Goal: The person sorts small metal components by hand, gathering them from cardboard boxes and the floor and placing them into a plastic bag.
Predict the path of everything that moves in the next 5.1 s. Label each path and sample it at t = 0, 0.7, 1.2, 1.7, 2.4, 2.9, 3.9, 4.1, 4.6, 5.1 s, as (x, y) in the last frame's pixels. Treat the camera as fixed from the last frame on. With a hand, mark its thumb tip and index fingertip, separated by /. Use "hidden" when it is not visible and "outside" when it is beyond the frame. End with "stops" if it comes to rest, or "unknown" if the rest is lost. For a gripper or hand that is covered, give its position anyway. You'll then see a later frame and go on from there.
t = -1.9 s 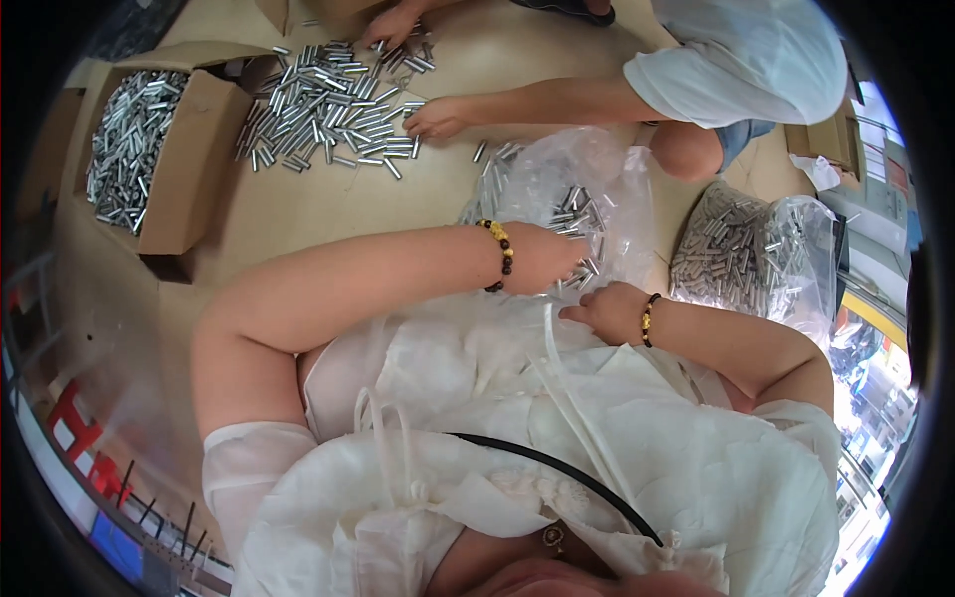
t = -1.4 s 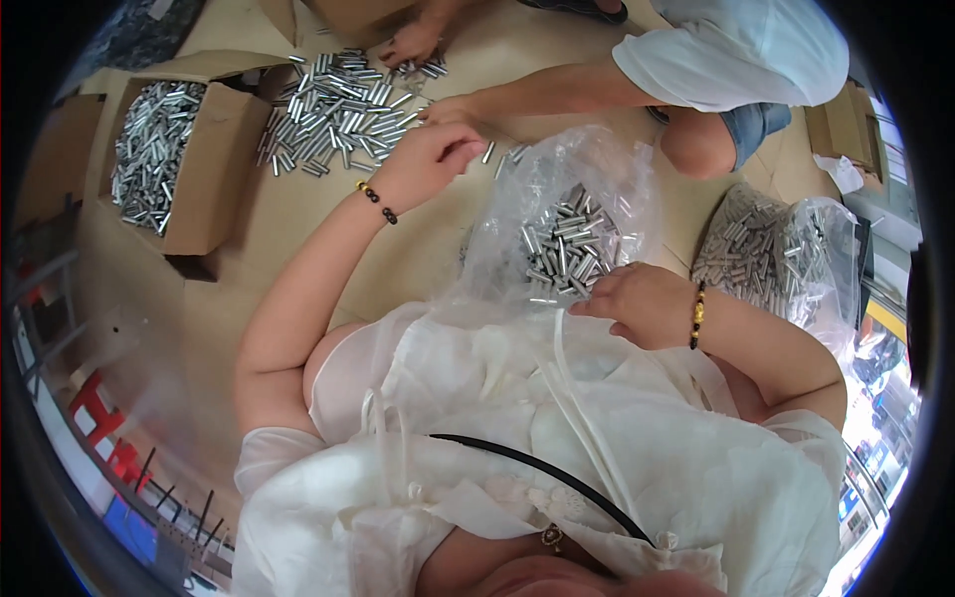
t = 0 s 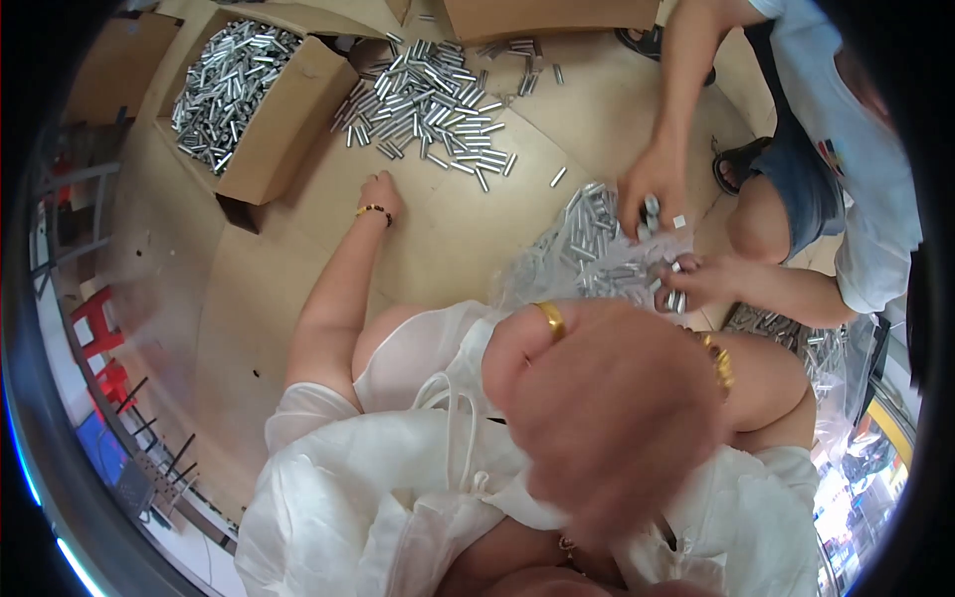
clear plastic bag of metal pins: (597, 254) (616, 277) (618, 267) (627, 277) (605, 278) (609, 260) (593, 260) (587, 262) (586, 277) (590, 262)
left hand: (388, 191)/(386, 180) (532, 296)/(535, 218) (528, 207)/(523, 202) (532, 242)/(459, 220) (591, 353)/(564, 286) (593, 322)/(568, 254) (518, 351)/(493, 340) (497, 367)/(484, 334) (324, 280)/(274, 248) (410, 206)/(354, 205)
right hand: (550, 484)/(562, 486) (660, 386)/(636, 339) (658, 374)/(659, 371) (683, 395)/(671, 381) (647, 363)/(623, 361) (635, 368)/(603, 362) (646, 388)/(599, 376) (646, 378)/(603, 376) (650, 371)/(621, 366) (744, 412)/(742, 395)

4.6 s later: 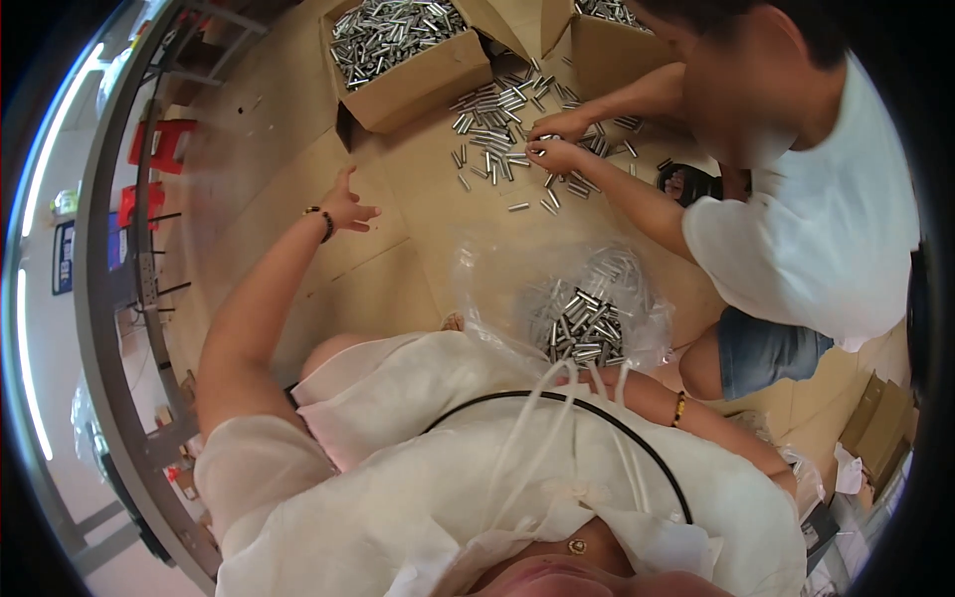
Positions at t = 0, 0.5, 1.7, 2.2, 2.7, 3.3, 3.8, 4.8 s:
handful of metal pins: hidden (456, 165) (444, 155) (447, 166) (444, 172) (453, 178) (467, 154) (492, 176)
left hand: (381, 210)/(358, 167) (476, 199)/(433, 175) (448, 164)/(442, 162) (444, 170)/(445, 164) (441, 168)/(443, 159) (452, 189)/(457, 184) (479, 164)/(479, 161) (499, 191)/(496, 181)
right hand: (586, 401)/(565, 387) (653, 486)/(656, 465) (666, 517)/(668, 507) (666, 502)/(669, 492) (659, 504)/(663, 494) stops

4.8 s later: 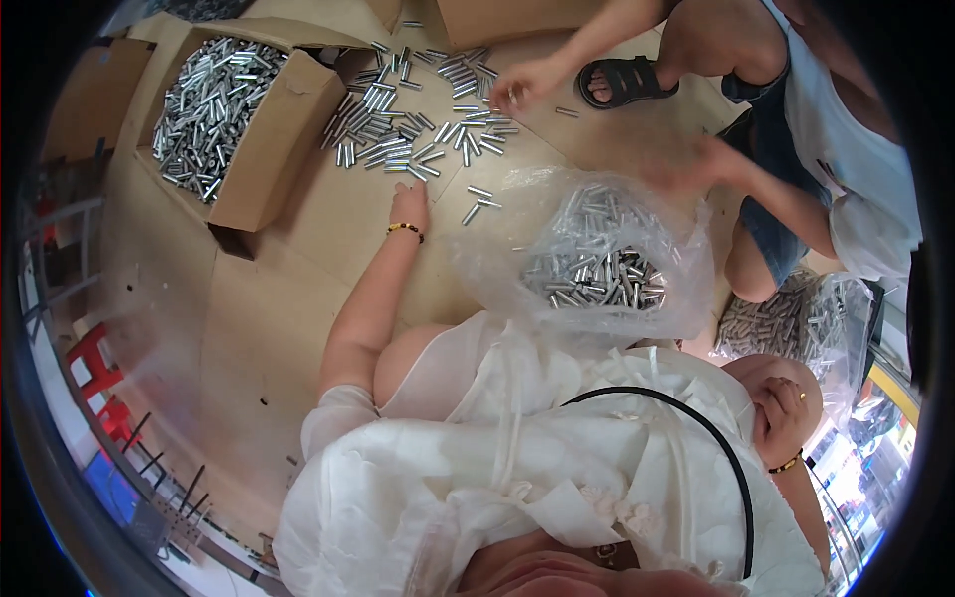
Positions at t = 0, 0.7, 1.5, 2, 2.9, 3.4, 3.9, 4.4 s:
handful of metal pins: (410, 187) (492, 193) (473, 183) hidden hidden hidden hidden hidden
handful of metal pins: hidden hidden hidden hidden (375, 158) (391, 144) (402, 151) (411, 143)
left hand: (427, 196)/(416, 189) (488, 206)/(484, 195) (472, 191)/(475, 176) (543, 190)/(549, 175) (426, 167)/(421, 160) (400, 182)/(400, 150) (407, 168)/(411, 160) (411, 156)/(418, 147)

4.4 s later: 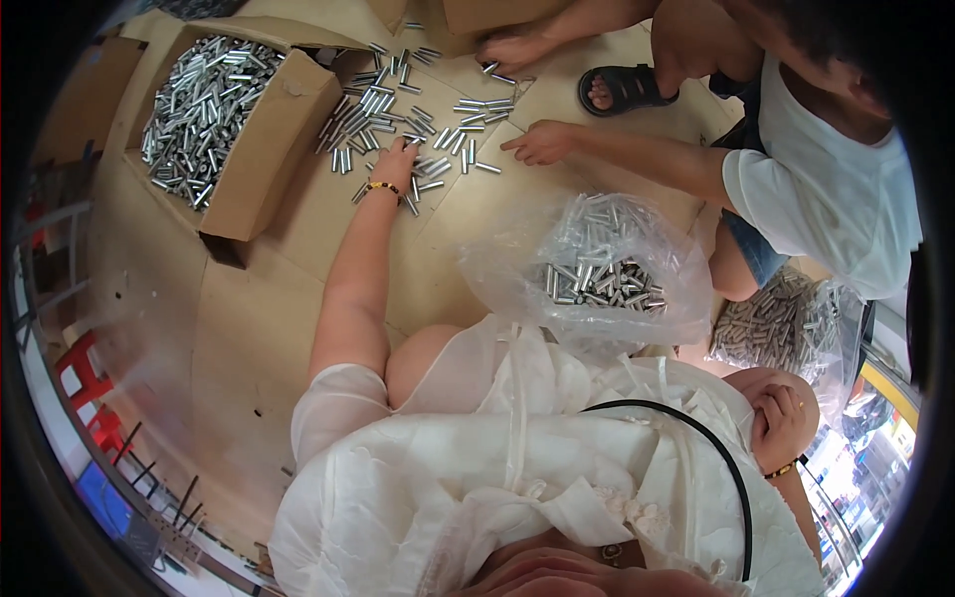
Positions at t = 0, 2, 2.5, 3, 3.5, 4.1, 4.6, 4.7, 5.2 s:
handful of metal pins: (406, 149) (388, 197) hidden hidden hidden hidden hidden hidden hidden
handful of metal pins: hidden (352, 189) (352, 189) (352, 189) (352, 189) (350, 184) (340, 200) (341, 202) (599, 263)
left hand: (405, 163)/(412, 153) (399, 195)/(394, 186) (557, 267)/(577, 224) (429, 328)/(435, 302) (396, 257)/(392, 261) (376, 176)/(352, 176) (358, 205)/(354, 199) (353, 209)/(350, 201) (587, 291)/(604, 273)

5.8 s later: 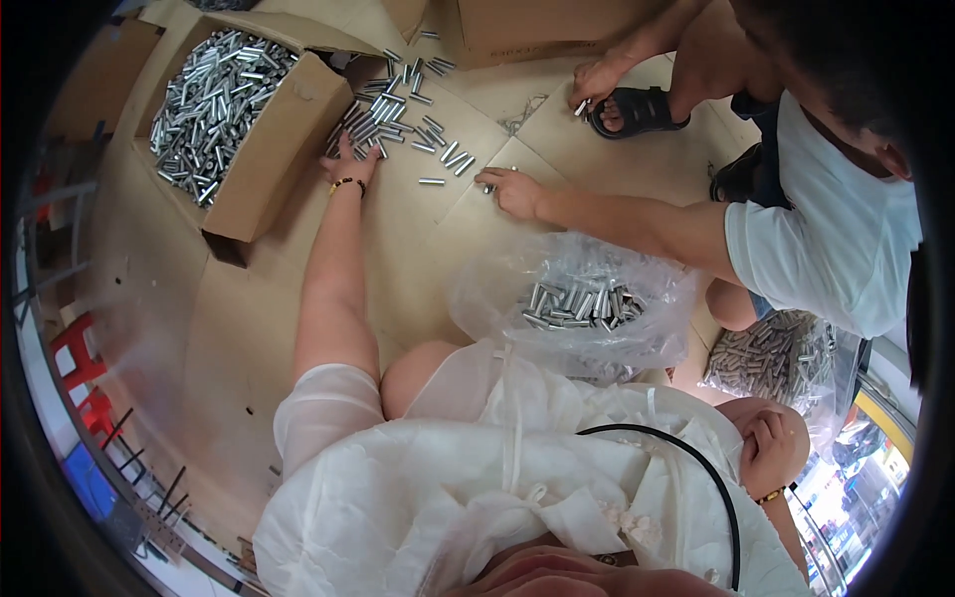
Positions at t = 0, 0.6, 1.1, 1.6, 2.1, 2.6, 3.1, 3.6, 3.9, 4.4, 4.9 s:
handful of metal pins: (358, 145) (372, 152) (359, 174) (606, 319) hidden hidden hidden hidden hidden hidden hidden
handful of metal pins: hidden hidden hidden hidden (386, 173) (386, 173) (391, 212) (384, 237) (392, 235) (375, 229) (614, 343)
left hand: (378, 147)/(341, 130) (386, 166)/(380, 150) (371, 173)/(367, 165) (601, 332)/(620, 310) (381, 197)/(375, 190) (354, 154)/(358, 135) (406, 229)/(394, 203) (408, 243)/(403, 232) (403, 238)/(401, 225) (376, 205)/(371, 199) (587, 330)/(607, 312)

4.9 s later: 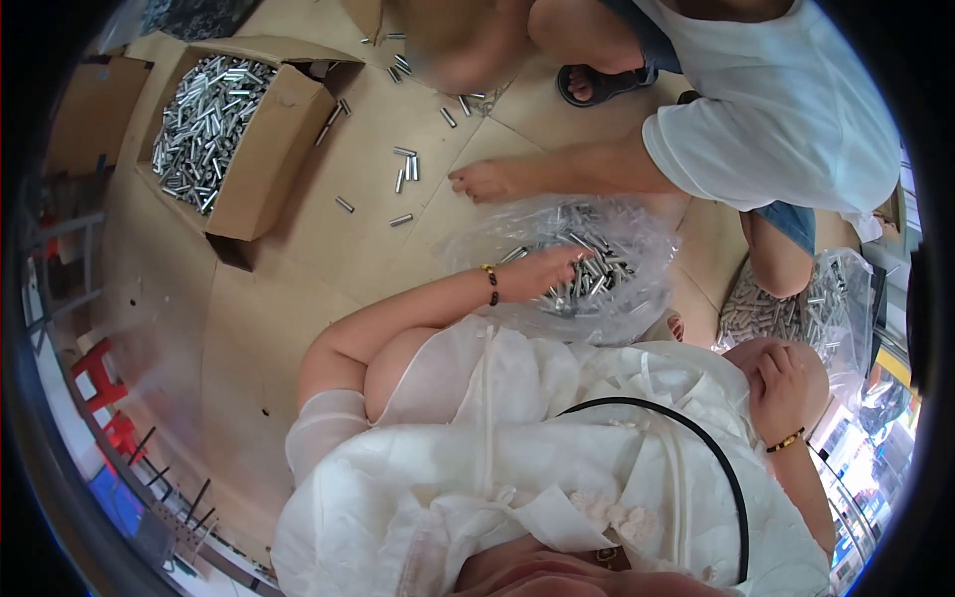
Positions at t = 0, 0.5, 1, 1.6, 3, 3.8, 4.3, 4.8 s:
clear plastic bag of metal pins: (575, 272) (575, 272) (575, 272) (575, 272) (575, 272) (647, 268) (638, 263) (591, 249)
handful of metal pins: (407, 166) (407, 166) (407, 166) (413, 161) (423, 153) (651, 318) hidden hidden
left hand: (576, 287)/(597, 268) (399, 219)/(393, 210) (348, 202)/(338, 203) (431, 169)/(411, 162) (444, 164)/(439, 160) (618, 349)/(635, 307) (583, 277)/(592, 276) (609, 304)/(616, 300)
right hand: (760, 376)/(761, 369) (766, 374)/(767, 366) (762, 369)/(764, 361) (765, 376)/(766, 368) (746, 396)/(751, 365) (645, 403)/(649, 397) (747, 337)/(739, 324) (675, 313)/(675, 309)

